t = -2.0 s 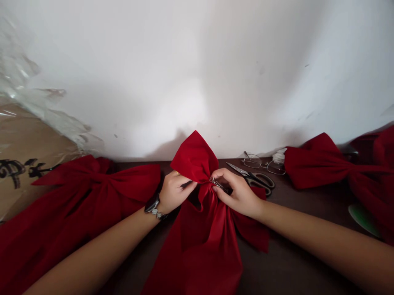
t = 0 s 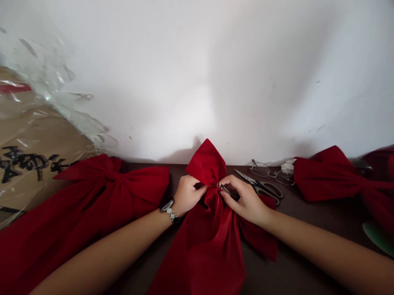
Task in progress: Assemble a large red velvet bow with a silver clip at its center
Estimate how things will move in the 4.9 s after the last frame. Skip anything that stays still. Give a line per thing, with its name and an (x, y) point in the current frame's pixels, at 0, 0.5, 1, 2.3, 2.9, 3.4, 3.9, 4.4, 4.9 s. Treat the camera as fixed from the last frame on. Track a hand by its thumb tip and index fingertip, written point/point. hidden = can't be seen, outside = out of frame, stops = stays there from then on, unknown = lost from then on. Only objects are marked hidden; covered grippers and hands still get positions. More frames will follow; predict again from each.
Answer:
left hand: (207, 183)/(212, 184) (208, 183)/(213, 184) (208, 183)/(212, 184) (217, 186)/(216, 188) (213, 185)/(213, 184) (210, 182)/(208, 182) (212, 180)/(214, 182) (219, 192)/(216, 184) (218, 191)/(212, 184)
right hand: (223, 192)/(220, 189) (223, 192)/(222, 189) (222, 192)/(220, 189) (227, 184)/(228, 188) (238, 172)/(239, 177) (221, 188)/(220, 190) (224, 183)/(224, 187) (225, 182)/(226, 185) (225, 185)/(223, 184)

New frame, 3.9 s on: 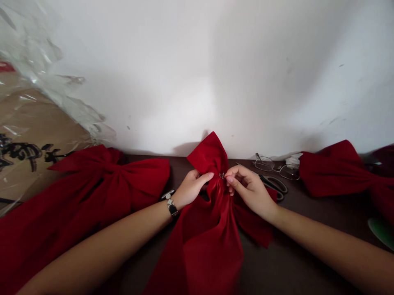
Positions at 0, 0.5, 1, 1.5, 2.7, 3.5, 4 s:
left hand: (215, 173)/(216, 176) (222, 186)/(219, 177) (222, 185)/(215, 177) (222, 185)/(215, 174) (223, 187)/(216, 179) (220, 183)/(215, 178) (220, 181)/(215, 178)
right hand: (227, 177)/(227, 181) (229, 176)/(229, 179) (229, 179)/(227, 178) (226, 185)/(227, 188) (229, 186)/(234, 190) (232, 190)/(236, 196) (231, 189)/(234, 195)

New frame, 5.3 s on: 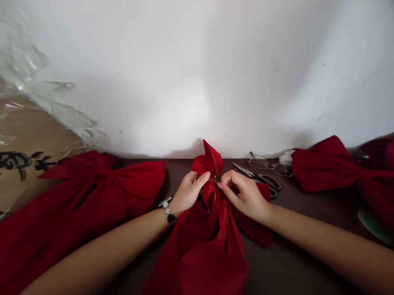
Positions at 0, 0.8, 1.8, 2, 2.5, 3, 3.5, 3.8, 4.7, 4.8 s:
silver metal clip: (216, 181) (214, 183) (218, 174) (219, 174) (219, 174) (220, 175) (220, 174) (220, 175) stops
left hand: (210, 174)/(208, 180) (203, 180)/(201, 182) (213, 176)/(211, 172) (213, 176)/(211, 172) (214, 177)/(212, 172) (215, 178)/(213, 172) (215, 179)/(213, 172) (216, 180)/(214, 174) (205, 177)/(212, 170) (206, 172)/(211, 169)
right hand: (224, 184)/(224, 189) (222, 187)/(222, 193) (224, 177)/(228, 178) (224, 178)/(228, 178) (225, 178)/(228, 179) (224, 179)/(227, 180) (223, 179)/(228, 179) (224, 179)/(227, 178) (222, 180)/(221, 174) (221, 180)/(223, 175)

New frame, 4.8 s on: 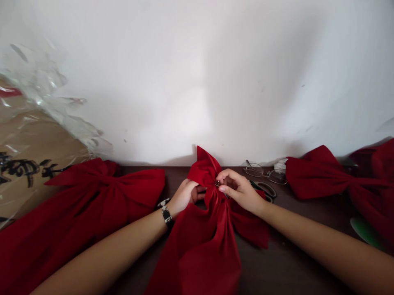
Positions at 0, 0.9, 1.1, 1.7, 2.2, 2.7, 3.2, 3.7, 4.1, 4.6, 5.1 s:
large red velvet bow: (212, 210) (212, 210) (216, 206) (203, 216) (207, 219) (213, 218) (214, 217) (212, 219) (211, 220) (209, 215) (210, 214)
silver metal clip: (219, 184) (220, 184) (223, 177) (211, 201) (217, 208) (223, 206) (222, 205) (222, 208) (220, 210) stops
left hand: (204, 180)/(209, 177) (204, 180)/(203, 179) (195, 169)/(191, 176) (203, 173)/(199, 178) (215, 183)/(210, 187) (214, 190)/(212, 188) (215, 193)/(216, 186) (221, 190)/(223, 194) (219, 190)/(222, 196) stops
right hand: (219, 187)/(220, 183) (217, 190)/(218, 182) (222, 183)/(222, 172) (210, 200)/(208, 187) (211, 192)/(213, 194) (219, 180)/(221, 183) (216, 186)/(218, 191) (217, 180)/(221, 184) (220, 178)/(222, 180) (239, 160)/(235, 159) (259, 192)/(262, 190)

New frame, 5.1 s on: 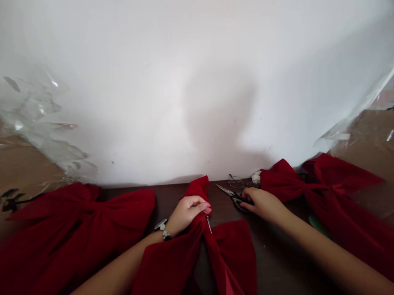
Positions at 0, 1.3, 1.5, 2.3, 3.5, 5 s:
black-handled scissors: (236, 197) (239, 217) (240, 217) (240, 218) (236, 223) (233, 222)
right hand: (243, 203)/(246, 201) (242, 220)/(253, 237) (241, 221)/(253, 237) (242, 224)/(253, 238) (234, 233)/(250, 238) (231, 233)/(248, 239)

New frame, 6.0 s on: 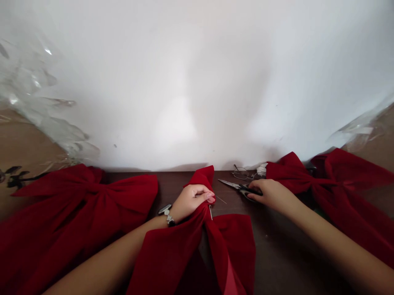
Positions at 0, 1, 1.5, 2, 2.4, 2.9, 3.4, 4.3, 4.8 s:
thin sewing needle with thread: (222, 200) hidden hidden hidden (222, 208) (223, 213) (216, 209) hidden hidden
right hand: (249, 194)/(250, 193) (219, 196)/(217, 196) (218, 197)/(216, 198) (222, 199)/(219, 200) (226, 198)/(219, 198) (223, 209)/(221, 209) (222, 205)/(221, 207) (224, 203)/(221, 203) (229, 194)/(224, 195)

